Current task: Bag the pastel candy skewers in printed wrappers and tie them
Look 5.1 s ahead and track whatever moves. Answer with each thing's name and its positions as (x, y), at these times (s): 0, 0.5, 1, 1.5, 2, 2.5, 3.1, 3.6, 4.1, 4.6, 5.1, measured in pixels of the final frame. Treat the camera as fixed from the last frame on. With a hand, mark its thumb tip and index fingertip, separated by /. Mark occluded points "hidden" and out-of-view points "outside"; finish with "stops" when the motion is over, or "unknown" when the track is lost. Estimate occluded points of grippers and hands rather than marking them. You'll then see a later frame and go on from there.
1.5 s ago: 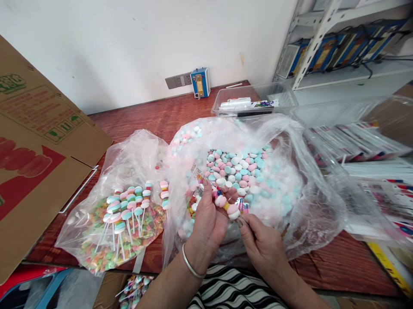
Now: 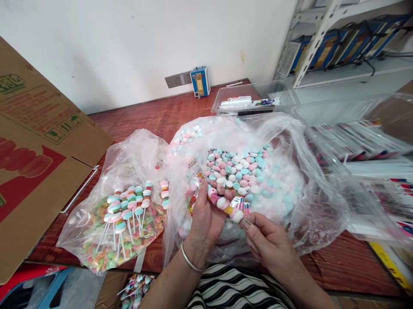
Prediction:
pastel candy skewer: (225, 206) (223, 203) (220, 201) (221, 203) (220, 196) (220, 197) (221, 199) (216, 198) (218, 198) (215, 194) (219, 189)
printed clear wrapper: (207, 188) (205, 187) (209, 190) (212, 190) (212, 186) (212, 187) (213, 191) (212, 194) (213, 192) (207, 184) (216, 185)
left hand: (207, 179)/(215, 186) (206, 175)/(211, 173) (211, 173)/(216, 177) (210, 175)/(219, 180) (209, 176)/(218, 177) (211, 172)/(218, 169) (214, 173)/(220, 173) (203, 170)/(214, 170) (212, 172)/(218, 174) (216, 174)/(218, 169) (216, 176)/(219, 175)
right hand: (243, 221)/(242, 232) (239, 221)/(237, 230) (239, 228)/(227, 204) (239, 226)/(232, 205) (241, 229)/(235, 231) (239, 225)/(236, 231) (239, 221)/(235, 229) (239, 221)/(234, 225) (238, 224)/(226, 210) (235, 217)/(231, 225) (237, 221)/(230, 201)

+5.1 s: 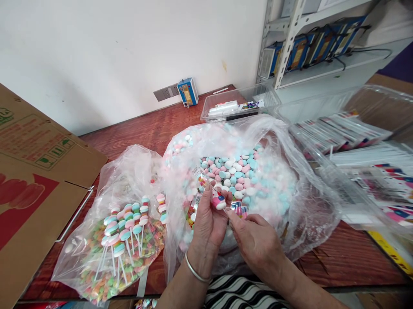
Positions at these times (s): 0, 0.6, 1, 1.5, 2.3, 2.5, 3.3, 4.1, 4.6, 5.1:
pastel candy skewer: (214, 197) (213, 195) (213, 198) (212, 197) (209, 196) (212, 200) (220, 189) (217, 193) (214, 191) (211, 186)
printed clear wrapper: (210, 193) (211, 194) (211, 197) (211, 196) (209, 196) (212, 200) (220, 189) (217, 193) (215, 193) (211, 186)
left hand: (209, 184)/(212, 183) (215, 189)/(221, 190) (211, 185)/(215, 190) (216, 189)/(222, 198) (198, 178)/(206, 178) (201, 175)/(206, 173) (231, 197)/(236, 196) (226, 204)/(230, 208) (226, 204)/(224, 205) (213, 200)/(215, 199)
right hand: (235, 228)/(225, 208) (235, 225)/(224, 204) (235, 228)/(222, 214) (233, 225)/(219, 212) (232, 219)/(230, 227) (231, 220)/(229, 228) (240, 209)/(235, 209) (233, 205)/(233, 200) (226, 201)/(224, 202) (226, 211)/(217, 203)

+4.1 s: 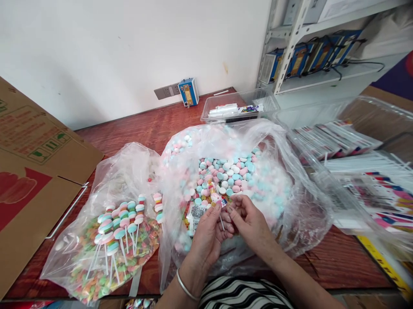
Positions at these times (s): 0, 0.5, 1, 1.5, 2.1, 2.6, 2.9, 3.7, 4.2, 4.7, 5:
pastel candy skewer: (215, 194) (212, 192) (209, 187) (212, 191) (209, 188) (215, 188) (216, 191) (219, 188) (208, 195) (205, 197) (205, 196)
printed clear wrapper: (215, 194) (212, 194) (209, 187) (212, 191) (209, 188) (215, 188) (216, 191) (219, 188) (208, 195) (205, 197) (205, 196)
left hand: (223, 205)/(228, 209) (223, 206)/(221, 206) (211, 201)/(213, 201) (213, 204)/(217, 204) (209, 204)/(213, 201) (215, 203)/(219, 202) (220, 205)/(223, 205) (216, 197)/(221, 200) (222, 204)/(225, 204) (226, 209)/(232, 210) (226, 212)/(233, 215)
right hand: (230, 207)/(231, 202) (223, 203)/(221, 203) (223, 212)/(214, 204) (223, 212)/(218, 210) (222, 210)/(211, 203) (228, 215)/(217, 205) (229, 213)/(221, 209) (232, 209)/(229, 214) (231, 221)/(229, 228) (233, 209)/(232, 211) (233, 216)/(229, 211)

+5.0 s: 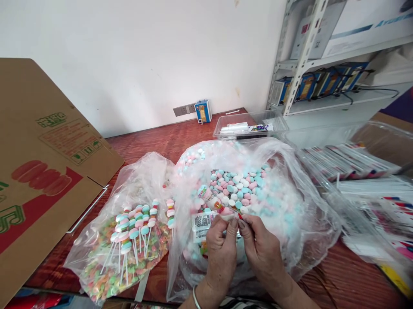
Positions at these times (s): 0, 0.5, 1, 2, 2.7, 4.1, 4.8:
pastel candy skewer: (216, 204) (227, 227) (300, 271) (282, 224) (269, 208) (259, 245) (251, 218)
printed clear wrapper: (216, 204) (227, 227) (300, 268) (284, 222) (270, 206) (259, 245) (251, 216)
gold twist tie: hidden hidden (331, 287) (270, 237) (258, 222) (252, 214) (250, 238)
left hand: (235, 220)/(242, 225) (243, 243)/(241, 244) (304, 303)/outside (257, 226)/(263, 239) (258, 219)/(258, 221) (250, 219)/(256, 220) (234, 223)/(258, 212)
right hand: (242, 225)/(238, 221) (235, 245)/(235, 246) (344, 301)/(337, 306) (288, 250)/(281, 253) (262, 225)/(260, 229) (252, 220)/(256, 230) (260, 236)/(265, 249)

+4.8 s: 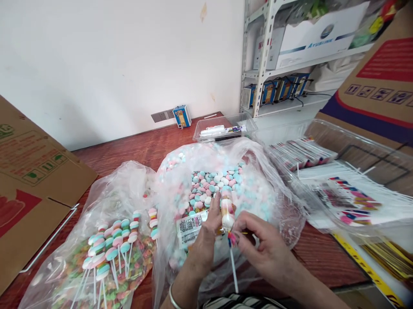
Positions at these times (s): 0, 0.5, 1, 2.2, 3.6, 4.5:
pastel candy skewer: (227, 212) (107, 274) hidden hidden hidden hidden
printed clear wrapper: (227, 210) (107, 274) hidden hidden hidden hidden
printed clear wrapper: hidden (192, 225) (192, 225) (198, 208) (200, 221) (194, 225)
left hand: (211, 220)/(234, 206) (129, 265)/(131, 267) outside (188, 218)/(170, 208) (201, 213)/(199, 223) (193, 215)/(192, 221)
right hand: (237, 228)/(242, 238) (207, 228)/(204, 227) (209, 217)/(205, 207) (218, 199)/(214, 198) (216, 215)/(223, 229) (212, 221)/(212, 222)

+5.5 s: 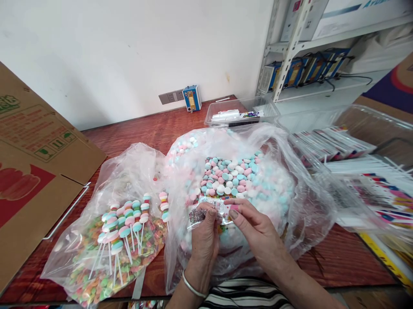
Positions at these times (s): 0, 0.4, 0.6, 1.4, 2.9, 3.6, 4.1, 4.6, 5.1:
printed clear wrapper: (210, 213) (214, 212) (214, 212) outside (176, 217) (200, 207) (205, 207) (203, 204) (200, 202)
pastel candy skewer: (165, 207) (165, 207) (165, 207) (164, 208) (232, 231) (225, 225) (225, 226) (220, 225) (219, 216)
left hand: (214, 206)/(214, 217) (209, 203)/(211, 207) (206, 202)/(214, 204) outside (185, 212)/(185, 220) (195, 190)/(198, 197) (205, 191)/(206, 197) unknown
right hand: (231, 212)/(223, 216) (228, 219)/(225, 207) (225, 224)/(223, 214) (166, 235)/(171, 240) (281, 263)/(277, 270) (254, 251)/(254, 257) (251, 250)/(259, 269) (244, 252)/(251, 268) (244, 237)/(248, 255)

